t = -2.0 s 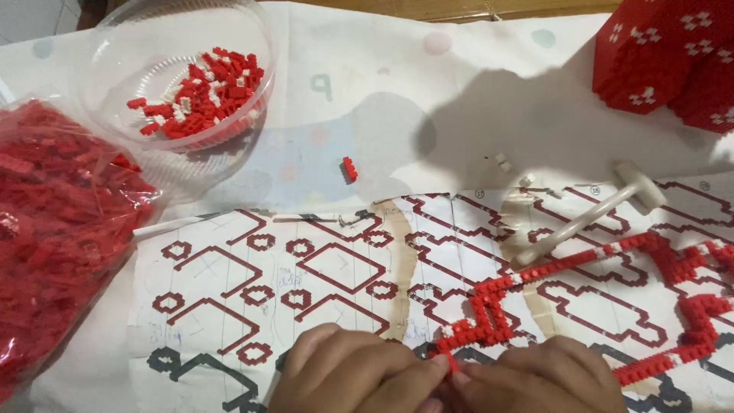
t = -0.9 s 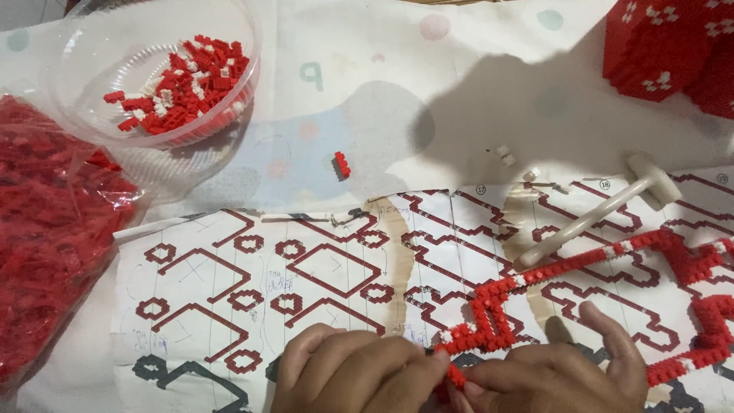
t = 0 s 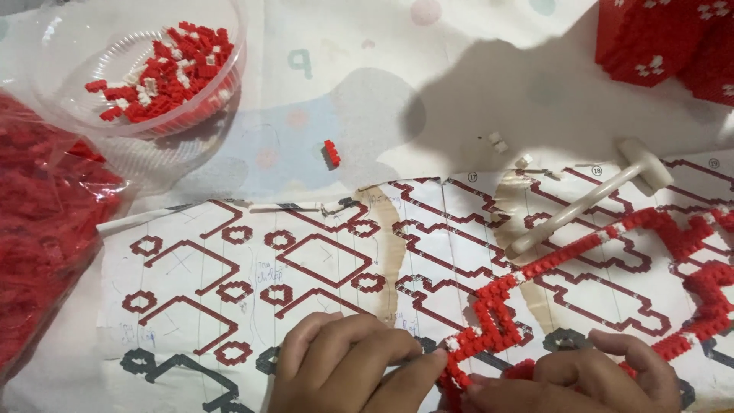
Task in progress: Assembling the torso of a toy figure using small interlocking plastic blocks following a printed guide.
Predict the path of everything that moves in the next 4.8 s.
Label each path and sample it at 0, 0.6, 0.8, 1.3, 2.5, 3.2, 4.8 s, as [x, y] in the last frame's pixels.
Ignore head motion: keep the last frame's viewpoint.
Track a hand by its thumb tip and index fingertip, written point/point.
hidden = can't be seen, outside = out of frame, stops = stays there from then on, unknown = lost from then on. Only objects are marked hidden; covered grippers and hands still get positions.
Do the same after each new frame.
red and white block torso ring: [587, 242] [585, 245] [585, 244] [585, 244] [589, 243] [580, 232] [603, 246]
left hand: [438, 379]/[444, 359] [465, 387]/[455, 354] [463, 384]/[455, 356] [455, 375]/[458, 357] [452, 362]/[455, 339] [450, 344]/[452, 342] [450, 338]/[423, 344]
right hand: [484, 379]/[475, 378] [506, 393]/[470, 388] [494, 390]/[472, 384] [497, 394]/[467, 389] [528, 395]/[533, 400] unknown

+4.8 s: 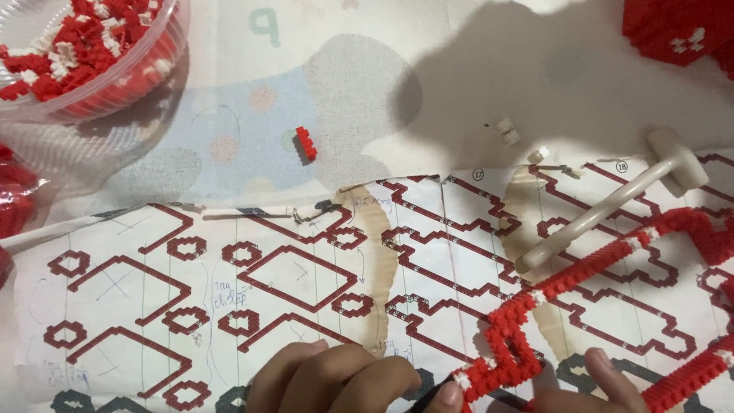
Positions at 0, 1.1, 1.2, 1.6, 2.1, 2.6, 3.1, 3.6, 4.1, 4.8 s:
red and white block torso ring: [614, 254] [614, 258] [600, 248] [609, 254] [614, 258] [630, 276] [661, 283] [670, 276] [658, 272] [636, 260]
small red block: hidden hidden hidden hidden hidden hidden hidden hidden [421, 394] outside
left hand: [448, 379]/[416, 387] outside/[455, 401] outside outside outside [164, 304]/[143, 218] [22, 34]/[77, 20] outside outside/[440, 412] outside

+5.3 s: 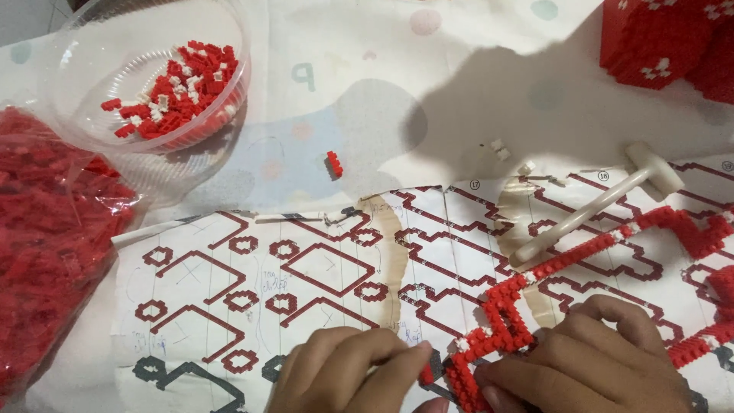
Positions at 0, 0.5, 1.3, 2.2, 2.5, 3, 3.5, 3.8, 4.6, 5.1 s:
small red block: [425, 373] [424, 371] [428, 383] [431, 384] [432, 386] [448, 391] [453, 387] [454, 384] [458, 382] [461, 381]
left hand: [440, 387]/[430, 348] [419, 378]/[419, 356] [426, 387]/[423, 369] [427, 389]/[428, 372] [430, 391]/[431, 373] [455, 395]/[443, 378] [456, 395]/[445, 373] [455, 396]/[447, 369] [459, 389]/[452, 368] [464, 388]/[453, 368]
right hand: [485, 366]/[486, 372] [487, 366]/[487, 374] [471, 374]/[466, 404] [491, 353]/[477, 361] [481, 352]/[482, 363] [499, 360]/[477, 347] [540, 376]/[487, 344] [521, 363]/[471, 335] [541, 390]/[493, 385] [532, 398]/[493, 390]

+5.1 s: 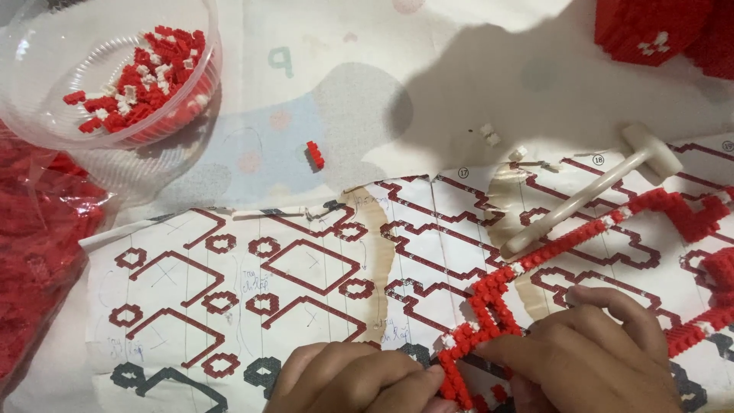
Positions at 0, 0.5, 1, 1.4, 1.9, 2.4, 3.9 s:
left hand: [448, 393]/[437, 373] [449, 396]/[439, 374] [442, 395]/[439, 372] [439, 391]/[436, 368] [448, 390]/[437, 371] [448, 390]/[439, 368] [431, 377]/[432, 366]
right hand: [522, 397]/[482, 388] [524, 391]/[485, 390] [457, 372]/[460, 402] [455, 378]/[480, 393] [505, 397]/[488, 390] [491, 399]/[475, 384] [451, 373]/[494, 394]

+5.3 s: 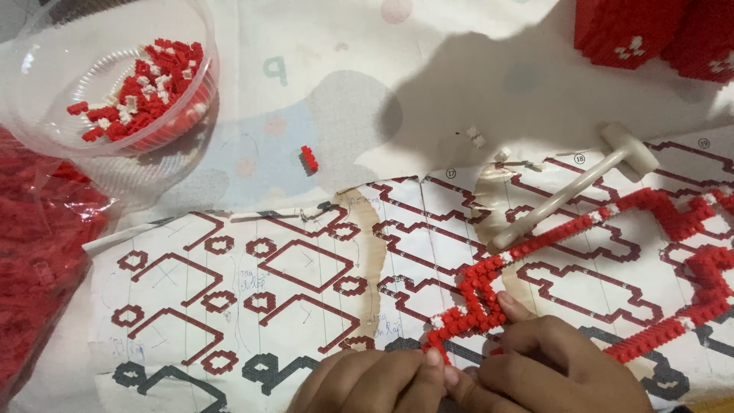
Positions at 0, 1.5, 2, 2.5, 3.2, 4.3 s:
left hand: [431, 363]/[436, 359] [424, 372]/[425, 359] [424, 374]/[427, 366] [425, 372]/[427, 367] [427, 382]/[430, 384] [388, 394]/[416, 364]
right hand: [455, 378]/[487, 390] [449, 373]/[454, 377] [446, 365]/[463, 380] [450, 369]/[474, 388] [455, 377]/[483, 395] [487, 382]/[474, 388]

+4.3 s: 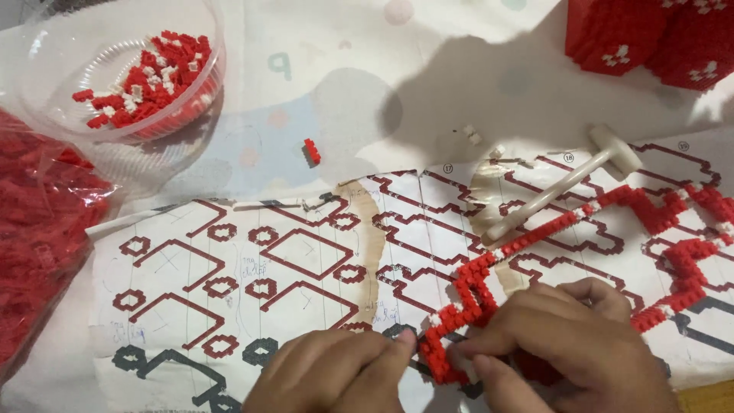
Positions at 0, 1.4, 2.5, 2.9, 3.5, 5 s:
red and white block torso ring: [562, 223] [545, 222] [546, 220] [546, 221] [543, 223] [583, 214]
left hand: [385, 373]/[412, 343] [414, 365]/[424, 367] [429, 383]/[427, 367] [418, 368]/[410, 362] [437, 385]/[436, 348] [162, 80]/[163, 75]
right hand: [479, 362]/[467, 368] [450, 378]/[480, 385] [475, 374]/[458, 388] [445, 368]/[467, 406] [484, 382]/[465, 377] [462, 364]/[482, 357]

